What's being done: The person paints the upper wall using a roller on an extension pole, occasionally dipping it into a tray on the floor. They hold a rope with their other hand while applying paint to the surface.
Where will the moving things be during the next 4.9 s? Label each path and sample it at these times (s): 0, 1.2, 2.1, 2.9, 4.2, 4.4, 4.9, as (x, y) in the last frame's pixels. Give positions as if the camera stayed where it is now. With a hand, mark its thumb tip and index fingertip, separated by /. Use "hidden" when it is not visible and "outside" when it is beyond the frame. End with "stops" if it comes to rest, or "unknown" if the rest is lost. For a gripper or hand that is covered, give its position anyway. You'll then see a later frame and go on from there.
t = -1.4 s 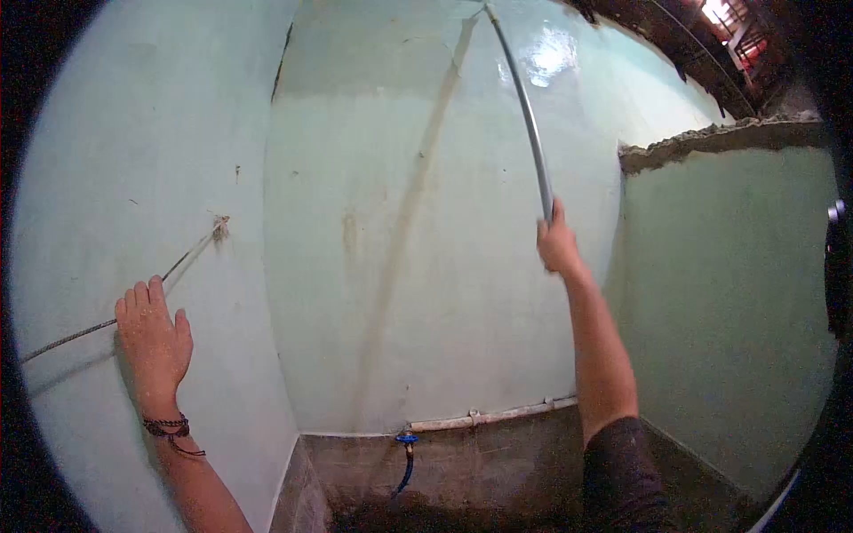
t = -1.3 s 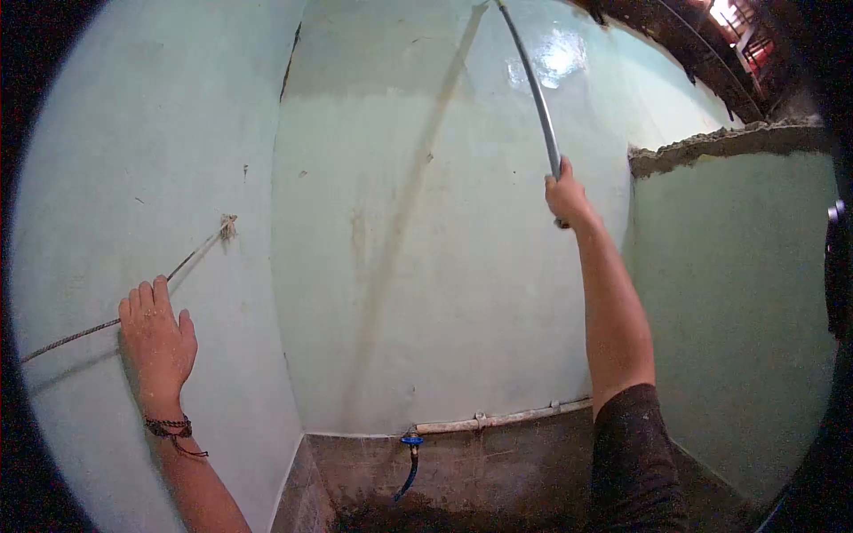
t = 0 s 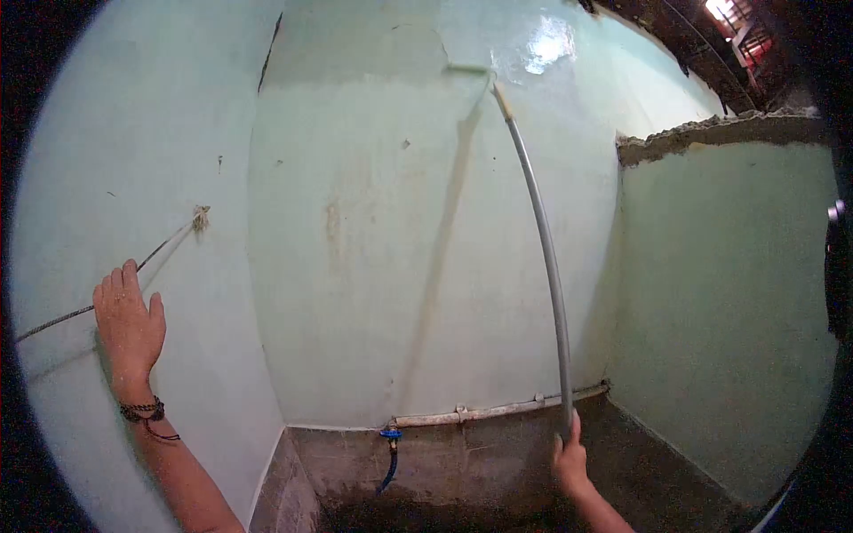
paint roller on gray extension pole: (549, 253) (511, 156) (488, 133) (503, 297) (498, 117) (515, 113) (538, 323)
right hand: (560, 437)/(581, 410) (527, 294)/(549, 262) (504, 255)/(526, 222) (499, 490)/(524, 465) (498, 230)/(519, 206) (523, 227)/(541, 200) (545, 501)/(566, 477)

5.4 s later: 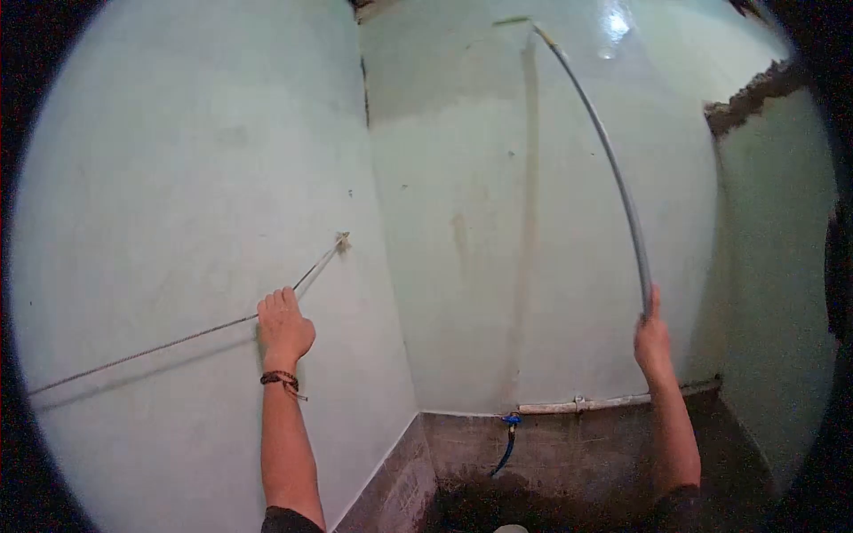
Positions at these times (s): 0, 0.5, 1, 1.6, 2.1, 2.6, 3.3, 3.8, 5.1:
paint roller on gray extension pole: (617, 173) (625, 316) (628, 335) (611, 278) (582, 281) (564, 179) (541, 136) (528, 113) (576, 269)
left hand: (297, 318)/(290, 297) (298, 316)/(288, 290) (301, 317)/(290, 290) (631, 375)/(627, 332) (596, 380)/(596, 344) (574, 294)/(556, 252) (440, 405)/(434, 392) (439, 435)/(438, 424) (493, 479)/(498, 471)
right hand: (644, 325)/(658, 292) (614, 501)/(629, 482) (606, 523)/(605, 526) (616, 469)/(615, 472) (579, 469)/(579, 474) (582, 283)/(582, 309) (565, 212)/(573, 246) (557, 167)/(566, 200) (569, 433)/(569, 448)

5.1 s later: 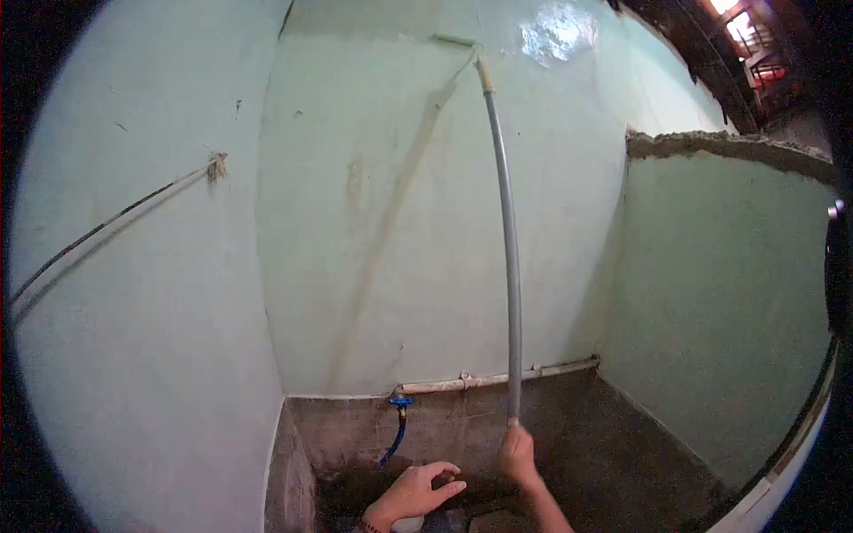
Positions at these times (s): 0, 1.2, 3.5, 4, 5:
paint roller on gray extension pole: (510, 243) (520, 315) outside outside outside
left hand: (464, 483)/(457, 471) (496, 485)/(490, 478) outside outside outside
right hand: (514, 415)/(510, 430) (536, 494)/(531, 505) unknown

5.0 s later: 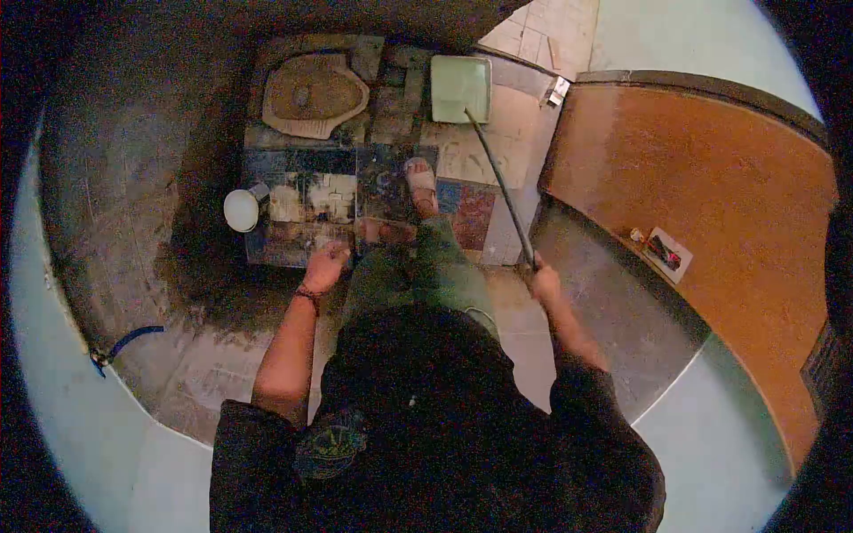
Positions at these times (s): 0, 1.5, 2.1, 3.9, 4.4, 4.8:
paint roller on gray extension pole: (504, 191) (503, 172) (508, 185) hidden hidden hidden
right hand: (526, 270)/(535, 255) (513, 250)/(521, 245) (519, 257)/(522, 258) (274, 367)/(252, 348) unknown

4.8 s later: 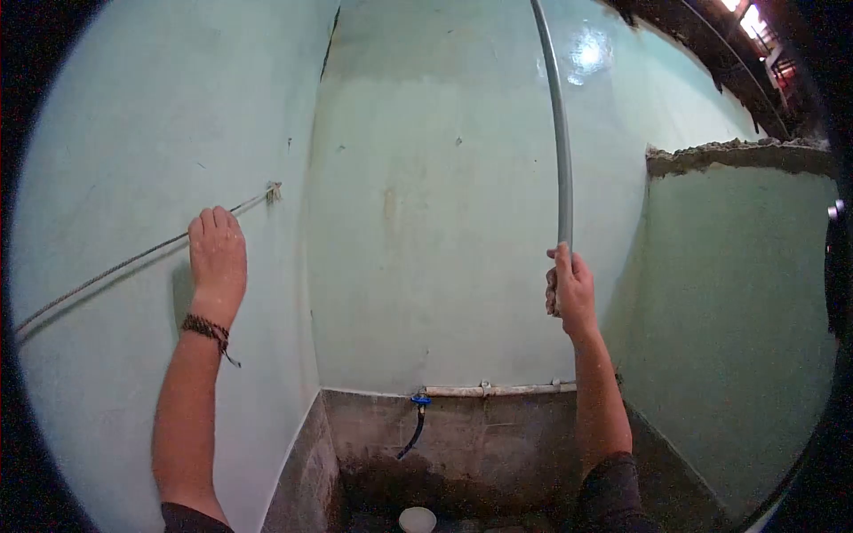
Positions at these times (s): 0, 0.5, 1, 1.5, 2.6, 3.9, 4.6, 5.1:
paint roller on gray extension pole: (561, 133) (547, 118) (508, 72) (490, 53) (482, 46) (494, 68) (538, 84) (538, 60)
right hand: (562, 248)/(551, 263) (553, 236)/(545, 248) (524, 133)/(527, 127) (504, 96)/(507, 91) (494, 92)/(496, 91) (507, 125)/(510, 135) (561, 135)/(560, 136) (560, 106)/(562, 111)

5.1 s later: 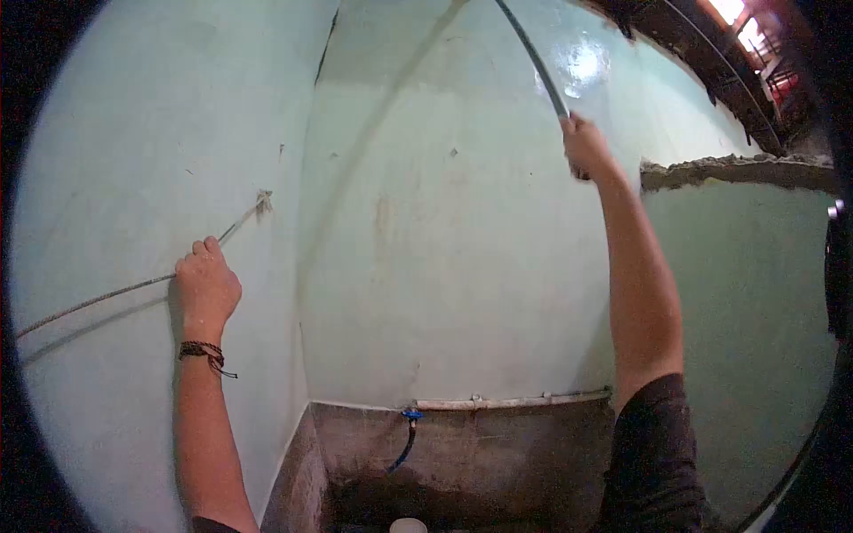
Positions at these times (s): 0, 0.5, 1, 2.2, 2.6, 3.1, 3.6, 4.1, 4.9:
paint roller on gray extension pole: (544, 75) (564, 115) (529, 138) (504, 66) (521, 64) (531, 150) (521, 273) (538, 254) (515, 235)
left hand: (215, 271)/(209, 253) (219, 267)/(212, 251) (217, 266)/(210, 251) (223, 274)/(211, 254) (225, 275)/(212, 251) (247, 270)/(227, 237) (546, 390)/(538, 354) (555, 326)/(553, 285) (530, 302)/(527, 258)
right hand: (565, 123)/(566, 128) (599, 192)/(600, 182) (549, 232)/(558, 218) (523, 113)/(526, 125) (541, 107)/(545, 116) (543, 236)/(554, 227) (513, 446)/(535, 424) (549, 421)/(551, 404) (520, 392)/(521, 402)

